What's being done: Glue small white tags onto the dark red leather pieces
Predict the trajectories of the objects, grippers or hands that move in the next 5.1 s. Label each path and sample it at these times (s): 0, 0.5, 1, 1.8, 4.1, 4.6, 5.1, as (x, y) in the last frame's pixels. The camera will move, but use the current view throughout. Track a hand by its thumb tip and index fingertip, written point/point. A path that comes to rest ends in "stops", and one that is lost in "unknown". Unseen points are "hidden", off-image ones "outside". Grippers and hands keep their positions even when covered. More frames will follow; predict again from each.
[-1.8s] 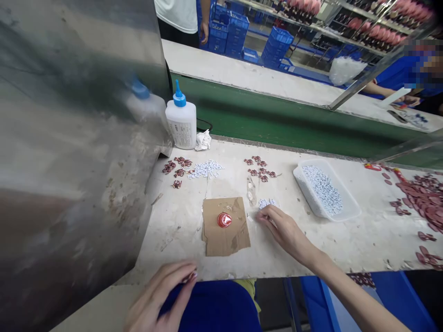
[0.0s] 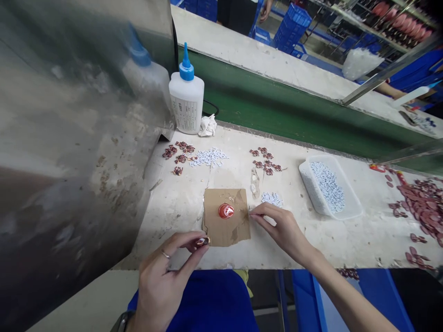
dark red leather piece: (201, 243) (196, 244) (203, 242) (215, 249) hidden hidden hidden
small white tag: (249, 214) (233, 210) (236, 215) (224, 245) hidden hidden hidden
left hand: (202, 246)/(202, 237) (202, 247)/(199, 240) (206, 246)/(206, 239) (217, 254)/(218, 247) unknown
right hand: (254, 215)/(250, 218) (240, 212)/(235, 214) (242, 218)/(237, 219) (231, 251)/(223, 250) (270, 217)/(262, 216) (269, 220)/(261, 218) (262, 219)/(257, 223)

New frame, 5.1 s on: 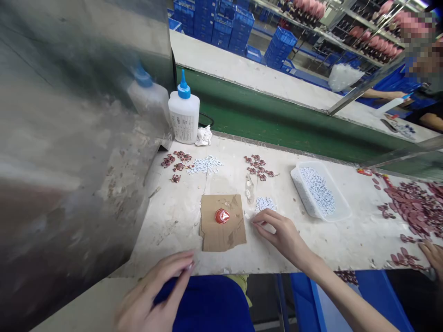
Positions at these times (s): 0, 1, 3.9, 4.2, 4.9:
dark red leather piece: (189, 267) (197, 243) (261, 184) stops
small white tag: (251, 220) (229, 214) hidden hidden hidden
dark red leather piece: hidden hidden hidden (174, 289) (202, 249)
small white tag: hidden hidden (240, 216) (229, 215) (230, 218)
left hand: (185, 274)/(183, 264) (197, 247)/(201, 236) unknown
right hand: (256, 223)/(253, 227) (236, 218)/(229, 218) (244, 217)/(241, 217) (235, 218)/(230, 219) (237, 221)/(232, 222)

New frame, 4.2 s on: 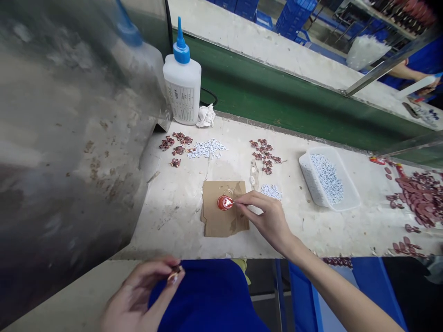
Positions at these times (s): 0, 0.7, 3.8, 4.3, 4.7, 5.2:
dark red leather piece: (174, 273) (204, 235) hidden hidden hidden hidden
small white tag: hidden hidden (258, 202) (259, 204) (233, 202) (232, 202)
left hand: (174, 275)/(161, 273) (208, 238)/(208, 233) unknown
right hand: (239, 204)/(233, 206) (241, 208)/(235, 209) (266, 206)/(257, 205) (264, 207)/(260, 210) (241, 203)/(234, 205) (240, 203)/(233, 205)

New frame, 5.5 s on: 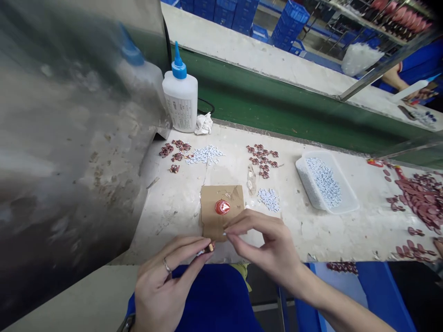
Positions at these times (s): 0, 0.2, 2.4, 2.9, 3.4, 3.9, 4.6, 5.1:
small white tag: (224, 234) (220, 244) hidden hidden hidden hidden hidden hidden
small white tag: hidden hidden (259, 199) (258, 209) (252, 207) (232, 210) (250, 205) (234, 207)
right hand: (231, 236)/(228, 238) (226, 251)/(222, 250) (263, 202)/(259, 202) (265, 214)/(260, 212) (257, 208)/(254, 212) (240, 212)/(232, 210) (257, 212)/(250, 208) (240, 208)/(238, 210)

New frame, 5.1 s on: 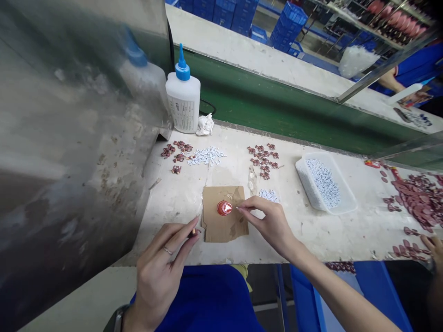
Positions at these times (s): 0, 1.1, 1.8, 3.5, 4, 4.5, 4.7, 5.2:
dark red leather piece: (192, 232) (213, 243) (219, 243) hidden hidden hidden hidden hidden
small white tag: (236, 207) (224, 238) (224, 242) hidden hidden hidden hidden hidden
dark red leather piece: hidden hidden hidden hidden hidden (178, 254) (193, 239) (196, 234)
small white tag: hidden hidden hidden (258, 196) (256, 206) (247, 207) (236, 209) (232, 207)
left hand: (193, 238)/(199, 222) (213, 244)/(216, 239) (214, 246)/(221, 245) unknown
right hand: (243, 209)/(240, 211) (231, 242)/(228, 243) (236, 254)/(219, 252) (262, 198)/(258, 198) (264, 210)/(258, 209) (252, 208)/(249, 212) (242, 211)/(236, 211) (238, 208)/(232, 211)

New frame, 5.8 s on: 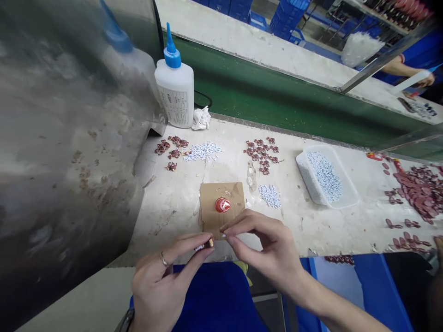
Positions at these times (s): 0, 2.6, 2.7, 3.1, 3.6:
dark red leather piece: (205, 244) (239, 148) stops
small white tag: hidden hidden (255, 186) (251, 189) (247, 198)
right hand: (230, 239)/(226, 240) (260, 188)/(258, 189) (259, 189)/(256, 190) (256, 190)/(254, 191) (253, 199)/(251, 201)

